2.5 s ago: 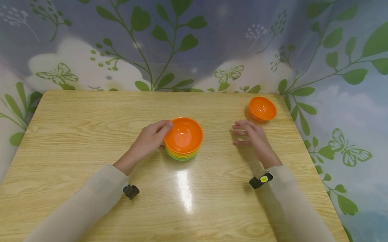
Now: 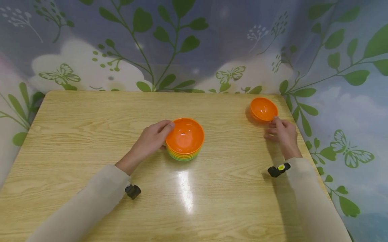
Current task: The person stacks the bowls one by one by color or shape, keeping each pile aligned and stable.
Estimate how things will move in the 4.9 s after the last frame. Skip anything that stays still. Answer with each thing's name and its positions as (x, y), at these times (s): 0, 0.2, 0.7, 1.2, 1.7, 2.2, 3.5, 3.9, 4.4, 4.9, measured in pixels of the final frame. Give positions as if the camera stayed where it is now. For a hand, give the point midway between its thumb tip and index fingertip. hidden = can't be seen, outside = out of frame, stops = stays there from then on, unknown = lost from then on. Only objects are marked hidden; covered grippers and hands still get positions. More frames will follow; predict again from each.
orange plastic bowl: (264, 110) (264, 110) (264, 110) (264, 110) (264, 110) (263, 110) (247, 106) (241, 106) (236, 105) (230, 104)
right hand: (268, 119) (270, 118) (272, 116) (269, 114) (270, 111) (269, 111) (255, 106) (249, 104) (244, 102) (240, 101)

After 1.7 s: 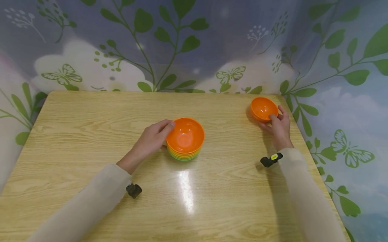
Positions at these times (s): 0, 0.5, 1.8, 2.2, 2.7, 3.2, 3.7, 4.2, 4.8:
orange plastic bowl: (264, 110) (264, 109) (247, 106) (241, 106) (237, 105) (230, 104) (222, 105) (213, 111) (202, 119)
right hand: (271, 111) (270, 111) (255, 106) (249, 104) (244, 102) (240, 101) (233, 101) (224, 104) (213, 111)

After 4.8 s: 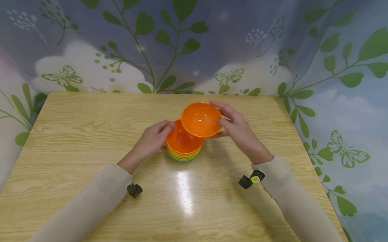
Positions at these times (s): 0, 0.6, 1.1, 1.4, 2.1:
orange plastic bowl: (201, 120) (195, 125) (191, 131) (189, 132) (186, 134)
right hand: (212, 112) (205, 116) (201, 120) (200, 121) (196, 125)

